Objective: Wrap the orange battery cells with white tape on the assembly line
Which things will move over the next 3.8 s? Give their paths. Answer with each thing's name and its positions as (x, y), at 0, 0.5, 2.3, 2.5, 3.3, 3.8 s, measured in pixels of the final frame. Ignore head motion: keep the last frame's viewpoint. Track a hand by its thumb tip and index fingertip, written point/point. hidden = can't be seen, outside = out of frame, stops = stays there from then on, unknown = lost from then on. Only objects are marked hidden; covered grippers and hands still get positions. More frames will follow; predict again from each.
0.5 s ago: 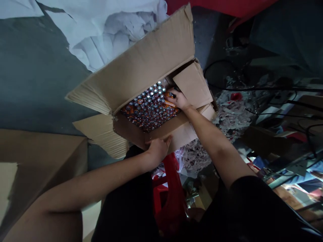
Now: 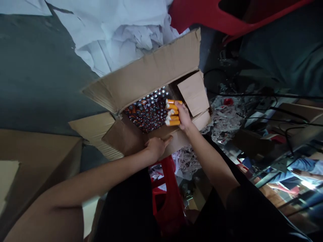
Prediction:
large cardboard box of batteries: (149, 104) (149, 101) (155, 97) stops
handful of orange battery cells: (174, 113) (227, 117) hidden hidden hidden hidden
left hand: (162, 146)/(171, 137) (174, 153)/(185, 140) (184, 147)/(185, 142) unknown
right hand: (176, 104)/(172, 107) (236, 109)/(234, 111) (163, 100)/(164, 101) (162, 98)/(164, 98) (168, 119)/(167, 107) (167, 116)/(167, 107)

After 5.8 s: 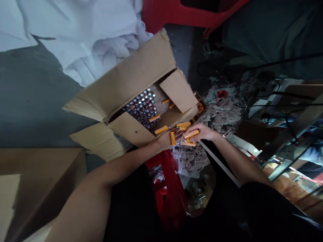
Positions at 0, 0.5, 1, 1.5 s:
large cardboard box of batteries: (139, 104) (143, 98) (173, 101) (180, 103)
handful of orange battery cells: (188, 134) (197, 115) (199, 114) hidden
left hand: (179, 141)/(185, 136) (189, 136)/(192, 129) (206, 118)/(198, 113) (202, 115)/(195, 110)
right hand: (191, 143)/(185, 136) (197, 113)/(197, 108) (203, 112)/(202, 106) (175, 127)/(175, 122)

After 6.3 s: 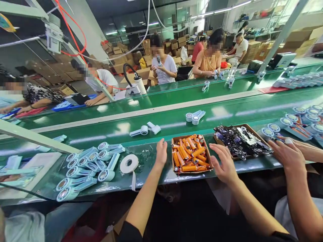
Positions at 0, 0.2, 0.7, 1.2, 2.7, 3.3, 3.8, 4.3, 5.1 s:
roll of white tape: (129, 163) (129, 163) (129, 163) (129, 163) (129, 163) (129, 163) (121, 183) (133, 174) (166, 162)
light blue fan housing: (140, 132) (140, 132) (140, 132) (143, 130) (148, 146) (130, 150) stops
light blue fan housing: (154, 128) (154, 127) (157, 141) (154, 149) (162, 147) (136, 163) stops
light blue fan housing: (192, 116) (192, 116) (194, 114) (157, 126) (152, 139) (137, 142) stops
light blue fan housing: (198, 118) (198, 118) (200, 112) (160, 126) (157, 143) (157, 143) (138, 153) stops
left hand: (165, 140)/(164, 138) (159, 131)/(153, 127) (153, 151)/(161, 143) (150, 128)/(148, 133) (138, 161)/(144, 146) (129, 174)/(132, 165) (127, 192)/(125, 183) (137, 183)/(135, 177) (162, 173)/(171, 165)
right hand: (211, 155)/(207, 146) (192, 121)/(189, 118) (190, 118)/(191, 111) (161, 143)/(153, 135) (156, 154)/(153, 141) (165, 149)/(148, 142) (139, 167)/(137, 147) (160, 219)/(167, 220) (192, 148)/(189, 144)

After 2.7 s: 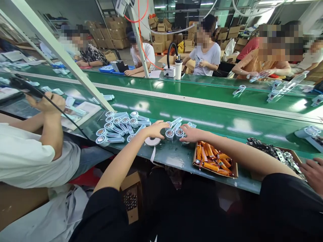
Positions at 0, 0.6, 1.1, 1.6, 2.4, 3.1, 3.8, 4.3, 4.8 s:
roll of white tape: (152, 140) (154, 138) (149, 151) (162, 148) (194, 151) (210, 148) (217, 159) (213, 145) (213, 145)
light blue fan housing: (173, 130) (157, 127) stops
light blue fan housing: (186, 136) (159, 140) stops
light blue fan housing: (179, 126) (163, 123) (163, 123) (163, 123) (163, 123) (163, 123) (163, 123) (166, 125) (194, 116)
light blue fan housing: (183, 131) (181, 131) (162, 132) stops
orange battery cell: hidden hidden hidden hidden (231, 145) (238, 155) (314, 149) (281, 166) (285, 149)
left hand: (162, 139)/(169, 129) (150, 147)/(154, 141) (150, 161)/(152, 153) (162, 157)/(163, 151) (187, 159)/(198, 156) (196, 155)/(219, 150) (218, 165)/(225, 159) (170, 124)/(168, 124) (199, 117)/(192, 121)
right hand: (180, 140)/(179, 128) (188, 140)/(173, 126) (162, 145)/(163, 127) (176, 196)/(179, 199) (227, 149)/(221, 145) (230, 164)/(221, 152) (293, 151)/(286, 149) (271, 169)/(272, 162) (272, 153)/(266, 145)

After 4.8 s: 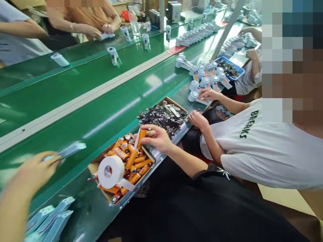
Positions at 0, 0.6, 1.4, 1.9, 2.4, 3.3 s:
roll of white tape: (111, 171) (111, 171) (113, 173) (97, 183) (68, 216) (94, 208)
light blue fan housing: (65, 153) (94, 137) (60, 157) stops
orange battery cell: (140, 137) (85, 138) (62, 155) stops
orange battery cell: hidden hidden hidden hidden (111, 182) (101, 196)
left hand: (67, 154)/(71, 162) (88, 134)/(91, 133) (115, 186)/(115, 170) (106, 214)/(92, 195) (76, 231)/(63, 227) (85, 229)/(91, 215)
right hand: (143, 141)/(142, 128) (95, 137)/(91, 134) (113, 149)/(111, 146) (126, 216)/(130, 212) (106, 192)/(106, 179) (99, 214)/(100, 192)

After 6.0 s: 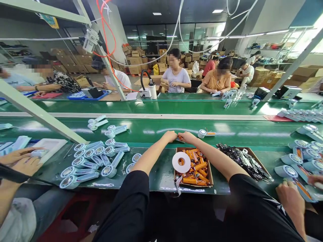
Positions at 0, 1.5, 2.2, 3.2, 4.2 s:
roll of white tape: (181, 162) (181, 162) (175, 163) (178, 171) (185, 179)
light blue fan housing: (178, 138) (189, 136) (197, 136) stops
orange battery cell: (180, 138) hidden (200, 138) stops
orange battery cell: hidden hidden (192, 178) (208, 163) (201, 165)
left hand: (179, 142)/(178, 139) (192, 132)/(190, 128) (174, 169)/(177, 166) (173, 178)/(181, 174) (186, 191)/(193, 185)
right hand: (182, 141)/(180, 138) (185, 142)/(186, 139) (183, 192)/(179, 190) (208, 164)/(211, 160) (203, 164)/(204, 159)

